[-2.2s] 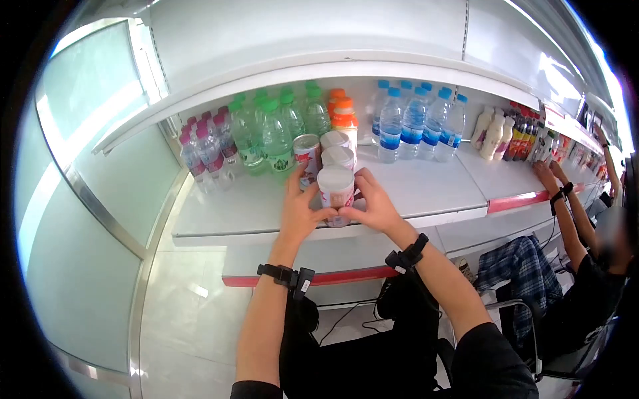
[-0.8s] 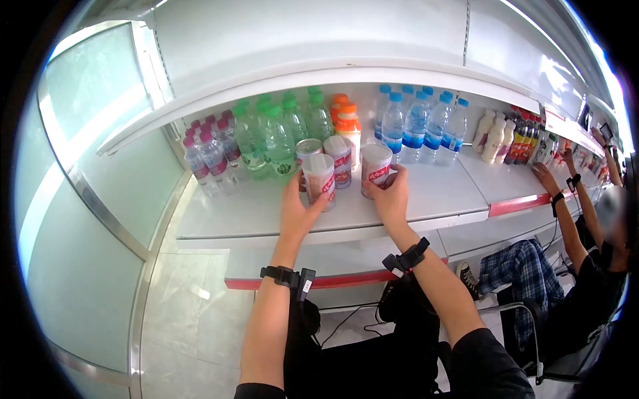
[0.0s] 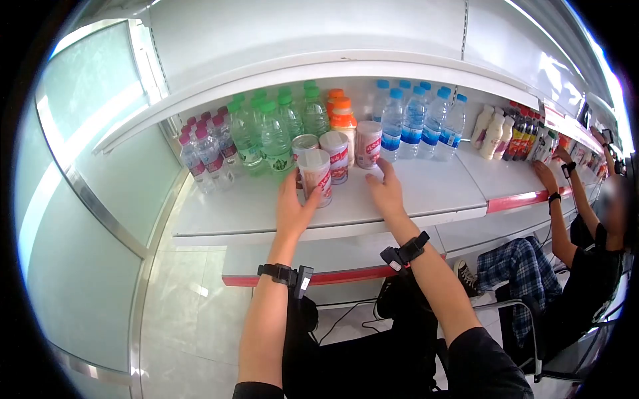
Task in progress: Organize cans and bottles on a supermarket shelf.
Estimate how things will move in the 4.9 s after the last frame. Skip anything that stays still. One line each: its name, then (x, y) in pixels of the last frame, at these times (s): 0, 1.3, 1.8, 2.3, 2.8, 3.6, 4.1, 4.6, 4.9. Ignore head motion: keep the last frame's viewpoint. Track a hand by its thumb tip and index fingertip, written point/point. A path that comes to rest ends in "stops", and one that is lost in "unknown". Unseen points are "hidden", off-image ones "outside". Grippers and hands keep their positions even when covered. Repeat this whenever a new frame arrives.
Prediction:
white-lidded can with red and white label: (316, 178) (328, 179) (370, 155) (367, 139) (367, 139) (367, 139) (370, 135) (363, 136) (363, 150)
white-lidded can with red and white label: (335, 157) (335, 157) (335, 157) (335, 157) (354, 153) (401, 167) (421, 149) (417, 150) (416, 150)
left hand: (318, 187)/(296, 166) (306, 181)/(308, 181) (317, 187)/(316, 187) (318, 187)/(315, 185) (346, 157)/(341, 139) (388, 160)/(388, 147) (391, 139)/(382, 118) (379, 138)/(373, 116) (379, 157)/(375, 132)
right hand: (367, 174)/(379, 156) (323, 188)/(343, 160) (362, 161)/(384, 141) (390, 168)/(392, 157) (402, 169)/(402, 166) (391, 175)/(401, 156) (409, 163)/(426, 150) stops

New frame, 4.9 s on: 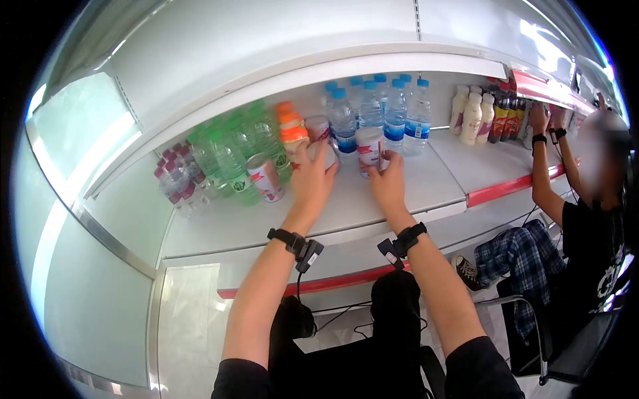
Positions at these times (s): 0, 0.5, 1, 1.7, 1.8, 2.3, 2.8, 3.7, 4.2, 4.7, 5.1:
white-lidded can with red and white label: (323, 159) (252, 195) (256, 192) (260, 189) (260, 188) (255, 192) (250, 193) (250, 193) (250, 193) (250, 193) (265, 194)
white-lidded can with red and white label: (370, 152) (370, 154) (370, 153) (327, 155) (323, 152) (331, 150) (322, 131) (322, 160) (247, 218) (227, 204) (241, 202)
left hand: (333, 165)/(323, 140) (256, 186)/(229, 171) (261, 200)/(229, 184) (261, 199)/(237, 191) (261, 199)/(238, 191) (242, 197)/(235, 197) (339, 138)/(331, 121) (332, 168)/(312, 145) (259, 212)/(225, 204) (233, 196)/(214, 190) (248, 196)/(231, 184)
right hand: (372, 165)/(388, 151) (372, 165)/(386, 149) (362, 161)/(380, 150) (325, 166)/(344, 152) (323, 165)/(339, 152) (368, 172)/(376, 158) (369, 173)/(379, 156) (368, 174)/(375, 157) (369, 173)/(375, 158) (369, 172)/(375, 158) (361, 175)/(365, 165)

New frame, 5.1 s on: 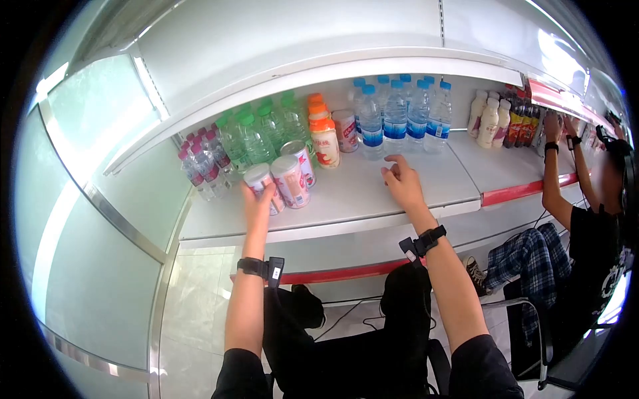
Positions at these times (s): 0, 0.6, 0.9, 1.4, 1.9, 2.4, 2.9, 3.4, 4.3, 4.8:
white-lidded can with red and white label: (290, 181) (368, 158) (368, 162) (358, 158) (349, 139) (345, 139) (345, 139) (345, 139) (355, 138) (339, 166)
white-lidded can with red and white label: (264, 188) (354, 178) (342, 178) (317, 180) (315, 180) (339, 171) (361, 162) (396, 161) (411, 156) (410, 155)
left hand: (272, 181)/(255, 169) (365, 196)/(341, 170) (356, 195)/(332, 169) (330, 188)/(303, 171) (326, 188)/(298, 169) (329, 197)/(323, 169) (335, 205)/(355, 179) (337, 203)/(341, 174) (364, 146)/(359, 132) (350, 162)/(334, 143)
right hand: (383, 167)/(386, 158) (371, 180)/(383, 152) (368, 181)/(381, 157) (363, 177)/(369, 172) (350, 151)/(356, 149) (341, 190)/(355, 156) (359, 180)/(377, 151) (388, 177)/(407, 157) (402, 173)/(423, 154) (400, 170)/(421, 153)

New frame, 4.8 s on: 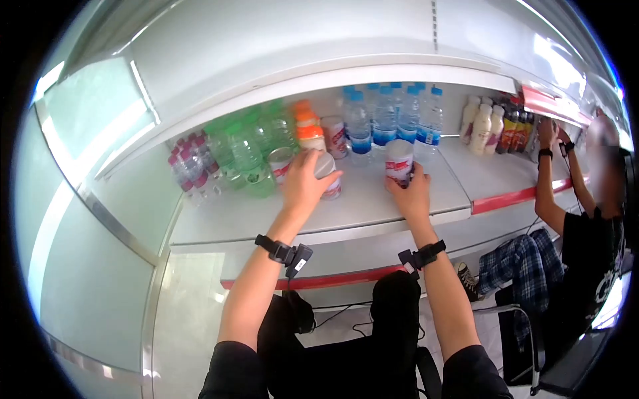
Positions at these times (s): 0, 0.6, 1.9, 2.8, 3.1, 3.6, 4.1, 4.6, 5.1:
white-lidded can with red and white label: (326, 175) (297, 187) (314, 186) (389, 161) (389, 160) (390, 160) (388, 162) (339, 159) (336, 149)
white-lidded can with red and white label: (398, 164) (393, 167) (329, 150) (338, 147) (341, 147) (337, 167) (257, 193) (257, 192) (262, 192)
left hand: (338, 171)/(321, 151) (310, 197)/(284, 165) (306, 193)/(299, 192) (345, 158)/(342, 144) (355, 157)/(346, 133) (348, 169)/(335, 152) (272, 189)/(243, 177) (274, 193)/(243, 185) (277, 193)/(255, 193)
right hand: (388, 179)/(411, 161) (387, 176)/(410, 160) (309, 207)/(319, 174) (380, 177)/(400, 162) (380, 176)/(400, 162) (379, 177)/(399, 162) (378, 177)/(398, 162) (334, 175)/(354, 163) (318, 193)/(324, 170)

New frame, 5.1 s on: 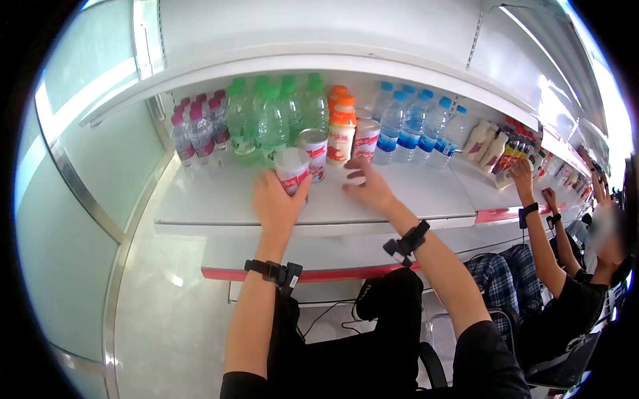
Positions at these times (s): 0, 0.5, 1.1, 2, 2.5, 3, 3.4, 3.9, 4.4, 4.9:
white-lidded can with red and white label: (365, 142) (365, 142) (371, 139) (305, 186) (286, 178) (288, 176) (287, 178) (326, 178) (431, 169) (433, 169)
white-lidded can with red and white label: (293, 172) (405, 172) (438, 168) (439, 168) (437, 168) (384, 166) (366, 141) (374, 139) (380, 139) (389, 159)
left hand: (309, 176)/(280, 173) (360, 185)/(353, 179) (389, 148)/(383, 130) (319, 183)/(304, 155) (304, 183)/(264, 157) (303, 181)/(264, 156) (302, 180)/(269, 159) (322, 186)/(311, 177) (380, 159)/(379, 139) (387, 168)/(391, 145)
right hand: (345, 183)/(351, 160) (390, 184)/(411, 167) (423, 178)/(445, 168) (424, 177)/(445, 167) (419, 174)/(441, 169) (374, 176)/(398, 167) (362, 167)/(371, 150) (351, 186)/(362, 155) (415, 170)/(437, 161) (418, 169)/(441, 162)

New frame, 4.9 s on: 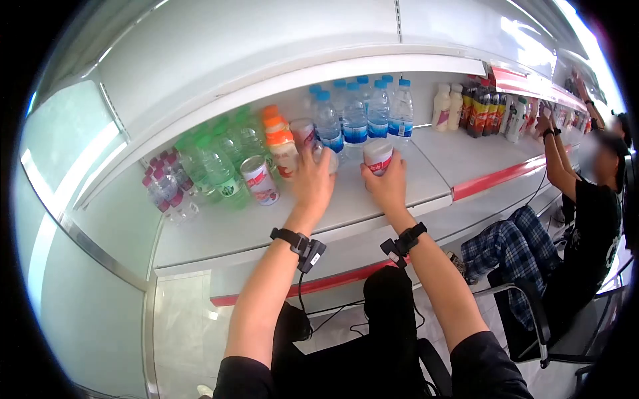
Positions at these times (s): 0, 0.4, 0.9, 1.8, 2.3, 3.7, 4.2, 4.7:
white-lidded can with red and white label: (378, 160) (378, 159) (345, 175) (297, 155) (297, 155) (312, 176) (271, 201) (272, 199)
white-lidded can with red and white label: (323, 165) (284, 181) (256, 202) (255, 207) (315, 194) (374, 158) (331, 174) (317, 180)
left hand: (331, 172)/(325, 149) (294, 184)/(277, 167) (278, 207)/(240, 182) (272, 203)/(239, 180) (292, 223)/(295, 211) (316, 190)/(303, 161) (287, 201)/(256, 177) (289, 203)/(255, 179)
right hand: (363, 164)/(389, 148) (363, 165)/(389, 147) (346, 176)/(357, 159) (328, 200)/(327, 190) (321, 207)/(331, 168) (359, 169)/(385, 151) (330, 187)/(347, 160) (331, 191)/(333, 188)

